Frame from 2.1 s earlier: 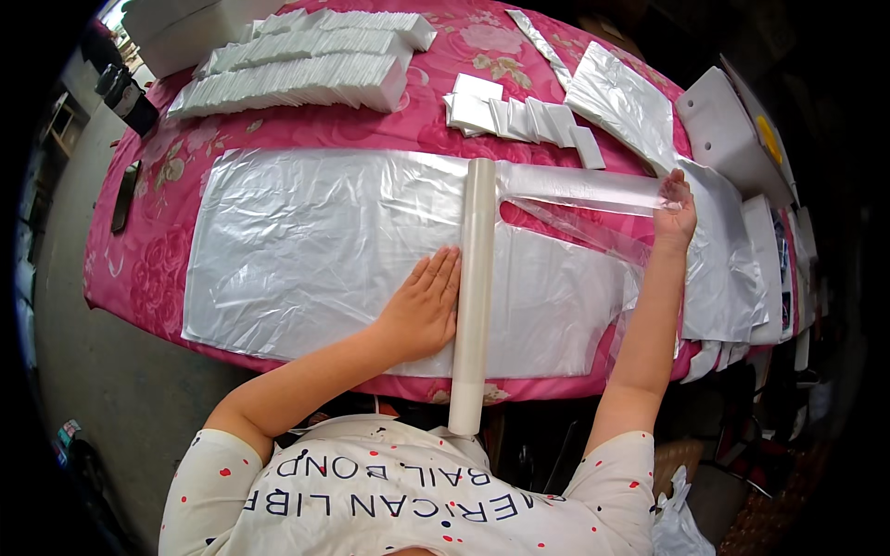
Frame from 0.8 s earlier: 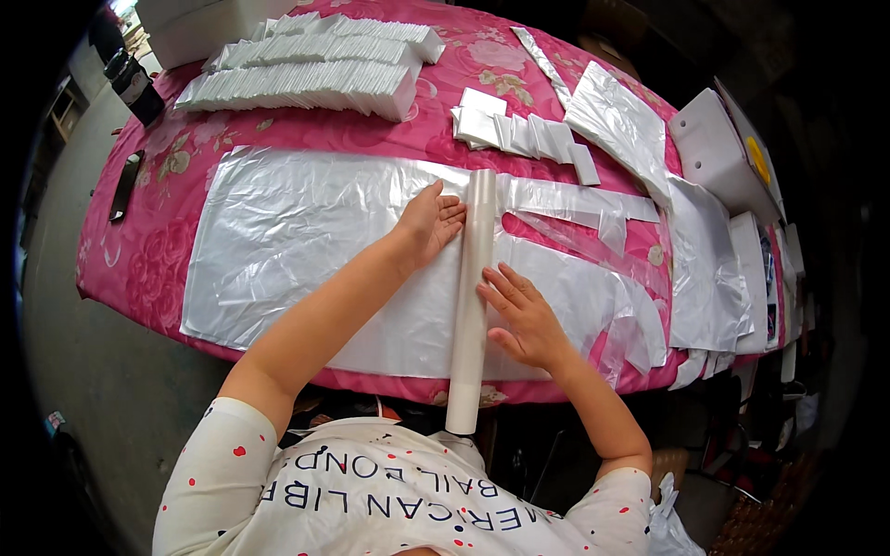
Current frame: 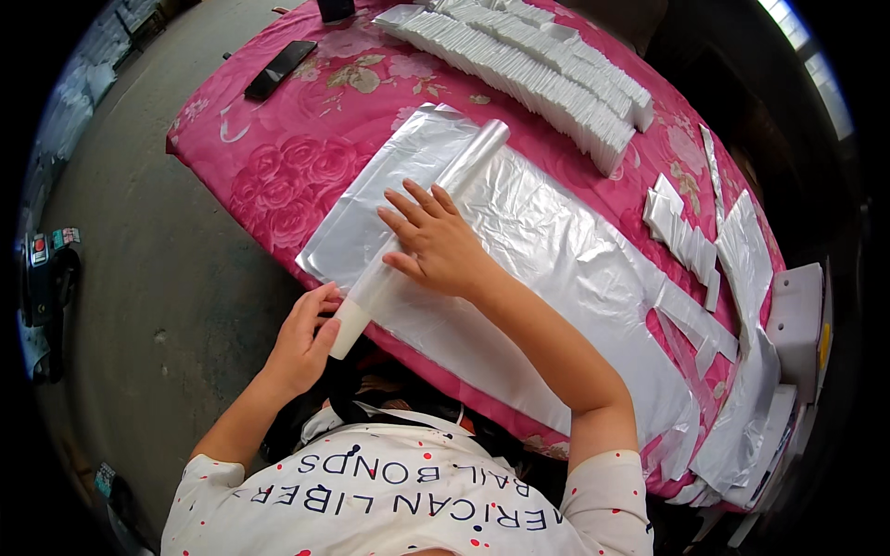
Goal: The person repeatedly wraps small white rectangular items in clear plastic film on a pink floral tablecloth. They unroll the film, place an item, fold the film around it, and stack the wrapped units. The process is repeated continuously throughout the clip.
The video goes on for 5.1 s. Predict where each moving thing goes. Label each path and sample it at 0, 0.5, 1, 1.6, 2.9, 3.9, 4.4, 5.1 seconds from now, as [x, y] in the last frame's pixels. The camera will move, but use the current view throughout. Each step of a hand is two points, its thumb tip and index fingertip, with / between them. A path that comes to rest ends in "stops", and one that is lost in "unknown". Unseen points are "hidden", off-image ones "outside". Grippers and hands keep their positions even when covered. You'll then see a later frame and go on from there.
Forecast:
cream plastic tube: [414, 239] [441, 232] [513, 279] [460, 343] [547, 349] [626, 334] [600, 270] [616, 265]
thin white plastic apron: [403, 227] [453, 208] [531, 264] [483, 334] [568, 310] [551, 326] [543, 332] [538, 357]
left hand: [338, 321]/[333, 287] [355, 366]/[410, 328] [466, 364]/[458, 321] [396, 394]/[409, 395] [487, 420]/[528, 378] [474, 424]/[528, 391] [474, 427]/[521, 408] [491, 408]/[533, 389]
right hand: [392, 252]/[385, 207] [454, 179]/[440, 157] [510, 258]/[517, 241] [580, 282]/[573, 282] [628, 253]/[624, 259] [625, 354]/[642, 328] [598, 278]/[606, 250] [546, 380]/[544, 352]

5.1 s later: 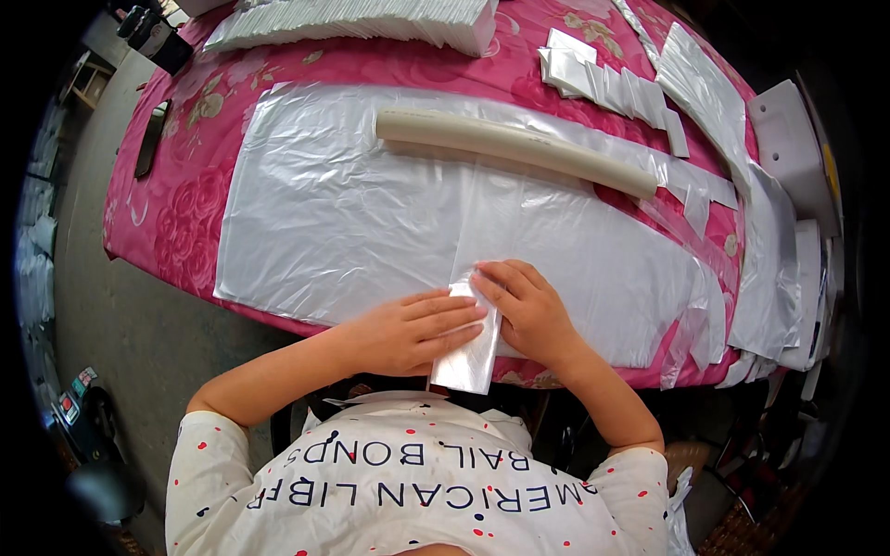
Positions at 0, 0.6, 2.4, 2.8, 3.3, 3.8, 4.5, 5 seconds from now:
thin white plastic apron: [476, 285] [490, 217] [491, 244] [495, 240] [502, 247] [426, 281] [594, 126] [655, 113]
left hand: [444, 359]/[478, 324] [473, 284]/[472, 213] [465, 266]/[455, 210] [505, 282]/[509, 215] [506, 286]/[490, 202] [361, 372]/[375, 364] [371, 339]/[384, 318] [455, 128]/[462, 102]
right hand: [502, 305]/[479, 277] [507, 248]/[508, 255] [511, 258]/[511, 269] [507, 248]/[513, 266] [520, 276]/[528, 257] [381, 318]/[386, 251] [610, 145]/[607, 144] [660, 121]/[675, 121]

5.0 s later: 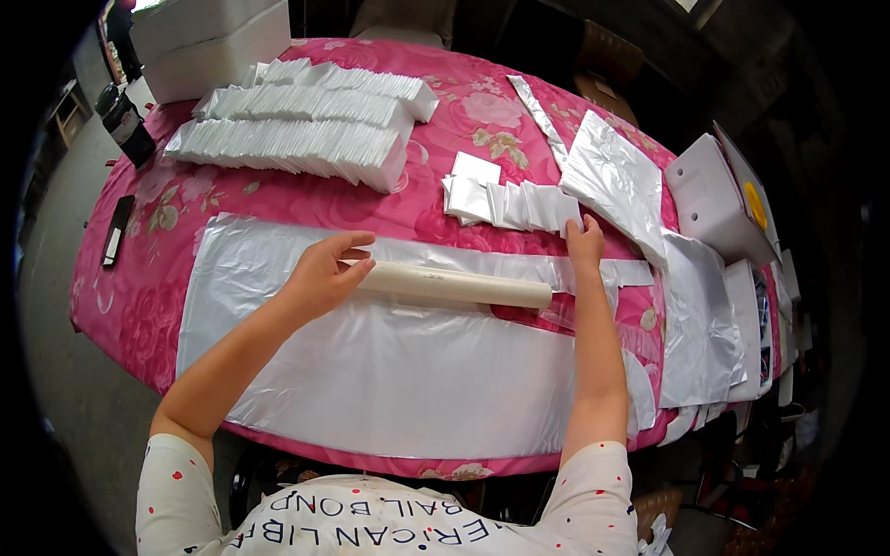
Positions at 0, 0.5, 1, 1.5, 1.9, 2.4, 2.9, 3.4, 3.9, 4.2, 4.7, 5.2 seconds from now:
cream plastic tube: [442, 285] [427, 289] [421, 386] [448, 399] [453, 402] [461, 407] [456, 414] [456, 414] [450, 408] [451, 402] [461, 396] [460, 391]
thin white plastic apron: [410, 347] [410, 347] [410, 347] [454, 347] [461, 348] [471, 358] [402, 359] [393, 356] [381, 344] [340, 333] stops
left hand: [365, 270]/[372, 243] [405, 394]/[428, 368] [436, 451]/[448, 401] [459, 459]/[471, 406] [461, 459]/[477, 408] [467, 458]/[484, 411] [423, 423]/[425, 410] [428, 410]/[418, 409] [417, 406]/[410, 408] [274, 350]/[271, 346] [426, 394]/[440, 355] [439, 396]/[444, 350]
right hand: [571, 219]/[587, 214] [484, 324]/[491, 286] [513, 412]/[526, 375] [631, 380]/[635, 372] [629, 378]/[636, 365] [656, 370]/[658, 366] [426, 481]/[425, 447] [540, 401]/[543, 399] [456, 484]/[477, 470] [435, 492]/[445, 484] [440, 488]/[451, 481] [461, 349]/[475, 369]

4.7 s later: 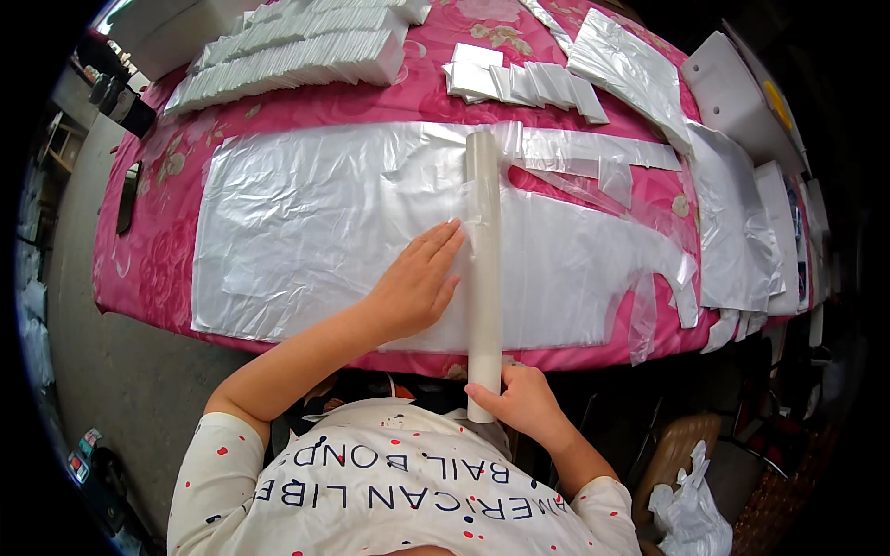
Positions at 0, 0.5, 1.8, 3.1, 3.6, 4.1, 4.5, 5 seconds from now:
cream plastic tube: [484, 275] [484, 273] [495, 264] [307, 267] [239, 255] [233, 253] [300, 229] [336, 248]
thin white plastic apron: [355, 239] [359, 235] [346, 221] [263, 255] [243, 244] [243, 212] [291, 197] [342, 223]
left hand: [448, 279]/[458, 232] [463, 284]/[464, 234] [477, 280]/[475, 234] [176, 287]/[201, 267] [240, 359]/[205, 328] [216, 376]/[268, 333] [284, 361]/[322, 327] [301, 325]/[321, 330]
right hand: [469, 390]/[482, 384] [481, 225]/[500, 252] [264, 244]/[261, 215] [287, 301]/[264, 281] [207, 264]/[195, 226] [185, 216]/[203, 195] [251, 211]/[268, 183] [306, 226]/[326, 206]

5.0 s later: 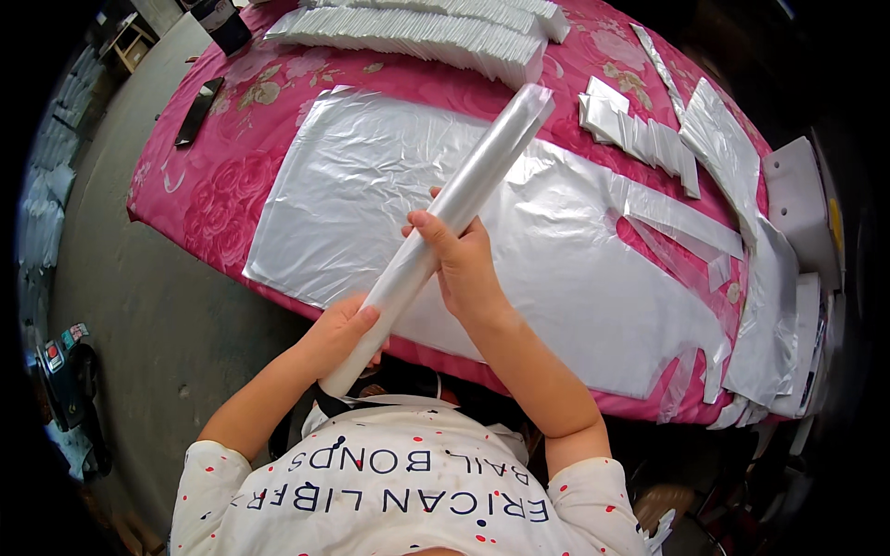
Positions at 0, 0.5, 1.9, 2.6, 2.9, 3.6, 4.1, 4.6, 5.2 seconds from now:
cream plastic tube: [434, 239] [401, 300] [481, 299] [482, 274] [486, 252] [511, 159] stops
thin white plastic apron: [451, 217] [420, 277] [501, 240] [489, 238] [484, 242] [478, 262] [479, 280] [490, 219] [499, 221]
left hand: [378, 309]/[392, 316] [356, 369]/[359, 364] [416, 305]/[434, 269] [463, 397]/[484, 331] [470, 399]/[488, 338] [432, 363]/[446, 350] [442, 329]/[476, 299] [469, 259]/[468, 212] [482, 297]/[488, 235]
right hand: [425, 211]/[439, 194] [539, 176]/[527, 179] [579, 160]/[575, 165] [543, 239]/[550, 199] [523, 276]/[513, 235] [502, 300]/[473, 265] [498, 299]/[484, 274] [505, 256]/[503, 263] [508, 263]/[515, 217]

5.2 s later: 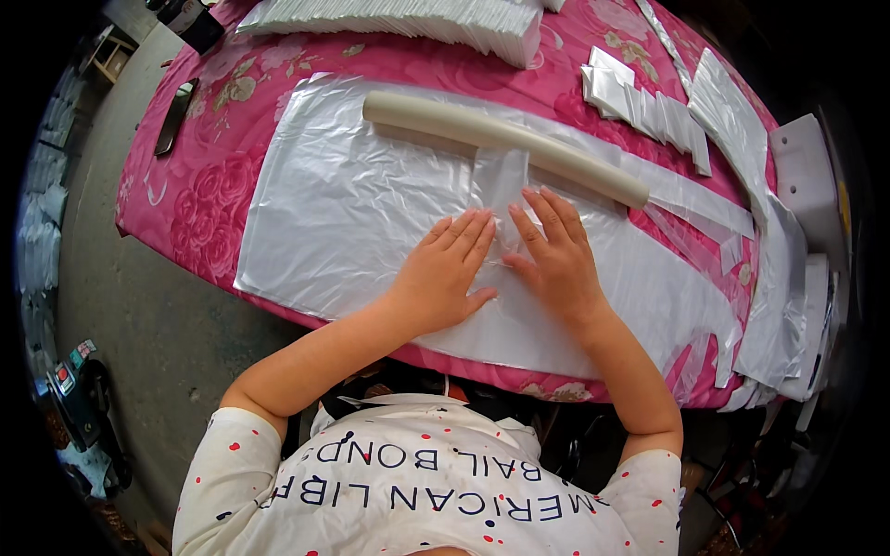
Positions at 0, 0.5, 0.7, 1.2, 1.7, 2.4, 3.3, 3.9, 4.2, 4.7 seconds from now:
cream plastic tube: [509, 139] [509, 139] [509, 139] [509, 139] [509, 139] [509, 139] [509, 139] [509, 139] [509, 139] [531, 220]
thin white plastic apron: [501, 208] [501, 212] [491, 263] [496, 226] [489, 222] [498, 227] [372, 345] [696, 159] stops
left hand: [487, 289]/[489, 224] [472, 259]/[495, 228] [460, 295]/[492, 270] [468, 248]/[461, 201] [468, 242]/[446, 188] [520, 279]/[500, 183] [374, 367]/[382, 363] [432, 352]/[445, 336] [424, 344]/[441, 327] [534, 313]/[553, 250]
right hand: [513, 253]/[518, 205] [528, 244]/[508, 218] [515, 280]/[500, 263] [508, 233]/[516, 250] [511, 234]/[521, 245] [515, 250]/[527, 255] [342, 378]/[334, 327] [707, 153]/[716, 152] [638, 146]/[648, 123] [553, 342]/[571, 291]

